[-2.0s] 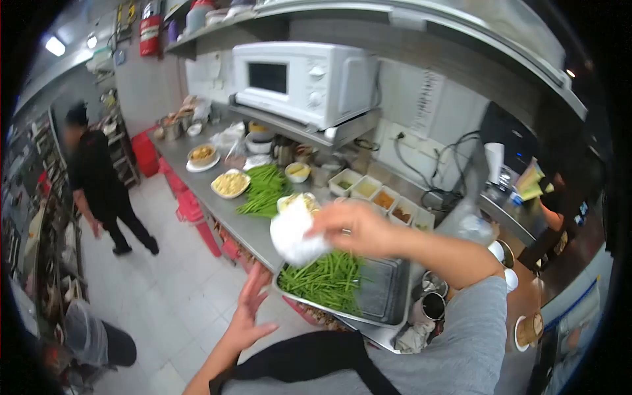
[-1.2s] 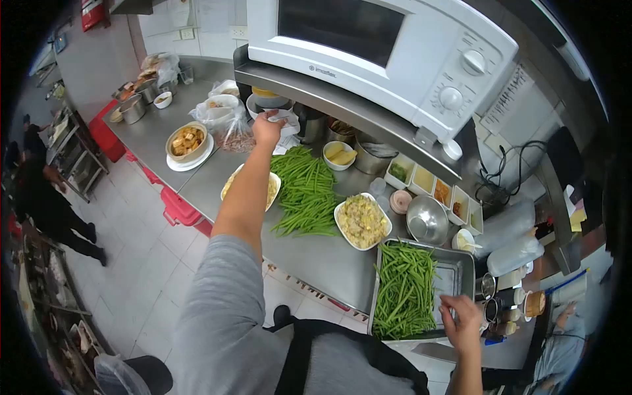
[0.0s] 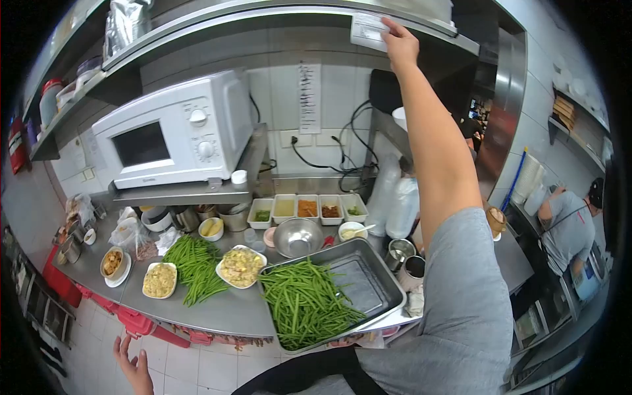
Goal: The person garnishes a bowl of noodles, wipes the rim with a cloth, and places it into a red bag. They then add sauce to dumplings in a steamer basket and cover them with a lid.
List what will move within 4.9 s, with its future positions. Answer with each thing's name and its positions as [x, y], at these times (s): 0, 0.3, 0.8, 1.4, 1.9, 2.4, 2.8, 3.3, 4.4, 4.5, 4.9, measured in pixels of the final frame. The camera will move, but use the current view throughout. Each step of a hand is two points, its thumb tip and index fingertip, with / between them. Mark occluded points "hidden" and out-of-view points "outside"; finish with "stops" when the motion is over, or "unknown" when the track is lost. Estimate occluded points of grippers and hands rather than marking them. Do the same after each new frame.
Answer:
paper order ticket: [369, 33] [424, 43] hidden hidden hidden hidden hidden hidden hidden hidden hidden
beige clay pot lid: hidden hidden hidden [61, 257] [61, 257] [61, 257] [61, 257] [61, 257] [60, 258] [56, 266] [70, 272]
left hand: [141, 354]/[127, 338] [151, 363]/[135, 346] [164, 380]/[145, 369] [125, 305]/[136, 300] [144, 277]/[141, 267] [147, 360]/[139, 359] outside outside [59, 265]/[61, 266] [54, 269]/[57, 270] [66, 269]/[71, 265]
right hand: [382, 34]/[384, 20] [436, 45]/[437, 35] [453, 33]/[458, 32] [321, 245]/[330, 232] [172, 276]/[173, 280] [155, 298]/[156, 293] [128, 340]/[131, 340] [146, 357]/[147, 357] [80, 301]/[83, 301] [72, 292]/[76, 296] [76, 270]/[76, 270]

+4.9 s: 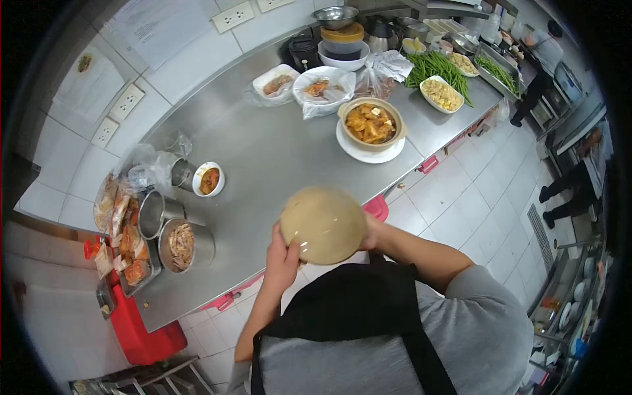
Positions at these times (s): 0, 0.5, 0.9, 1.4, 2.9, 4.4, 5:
white square bowl of fried rice: [441, 95] [441, 95] [441, 95] [441, 95] [566, 141] [511, 59] [498, 32]
beige clay pot lid: [322, 225] [376, 108] [375, 116] [376, 139] [523, 87] [526, 58] [514, 57]
clay pot of stew on a white plate: [371, 127] [371, 127] [371, 127] [374, 148] [526, 92] [528, 60] [516, 59]
left hand: [298, 240]/[290, 223] [334, 154]/[328, 152] [332, 126]/[332, 125] [346, 142]/[345, 138] [515, 78]/[516, 80] [524, 56]/[521, 55] [511, 58]/[508, 58]
right hand: [334, 200]/[313, 214] [374, 103]/[370, 90] [374, 116]/[369, 99] [407, 134]/[407, 127] [569, 159]/[567, 156] [524, 60]/[522, 61] [521, 54]/[518, 58]

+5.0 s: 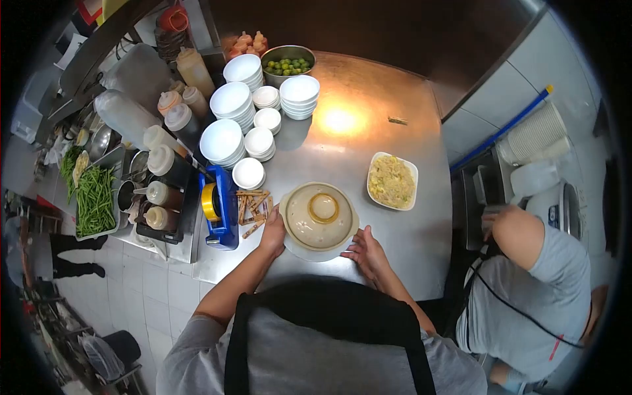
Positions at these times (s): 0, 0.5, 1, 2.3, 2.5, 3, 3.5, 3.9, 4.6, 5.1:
beige clay pot lid: [320, 214] [325, 190] [325, 191] [367, 115] stops
clay pot of stew on a white plate: [319, 224] [325, 197] [325, 197] [364, 126] stops
left hand: [285, 210]/[289, 204] [283, 207]/[272, 191] [298, 219]/[289, 206] [303, 215]/[285, 188] [262, 294]/[261, 277] [182, 315]/[187, 313] [98, 248]/[105, 241] [89, 238]/[102, 232] [143, 247]/[149, 248] [139, 238]/[144, 235]
right hand: [368, 227]/[348, 229] [396, 159]/[395, 152] [423, 136]/[422, 134] [411, 189]/[407, 187] [312, 255]/[311, 246] [247, 221]/[249, 210] [205, 308]/[205, 305] [157, 273]/[159, 271] [180, 292]/[183, 294] [166, 307]/[167, 297]

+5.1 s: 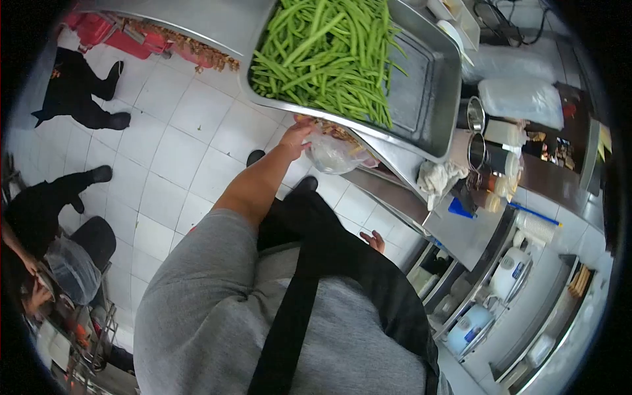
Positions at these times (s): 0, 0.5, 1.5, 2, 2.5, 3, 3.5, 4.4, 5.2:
wooden clothespin: hidden [277, 128] [502, 248] hidden hidden hidden hidden hidden hidden
left hand: [312, 128]/[310, 123] [290, 126]/[279, 123] [494, 228]/[491, 222] [500, 188]/[497, 176] [500, 186]/[497, 177] [499, 180]/[496, 173] [504, 186]/[502, 181] [363, 292]/[350, 284] [249, 280]/[247, 275]
right hand: [354, 246]/[364, 235] [369, 277]/[375, 269] [502, 247]/[504, 241] [523, 164]/[522, 161] [520, 167]/[518, 165] [522, 162]/[518, 162] [523, 164]/[521, 164] [454, 291]/[451, 285] [340, 281]/[321, 275]

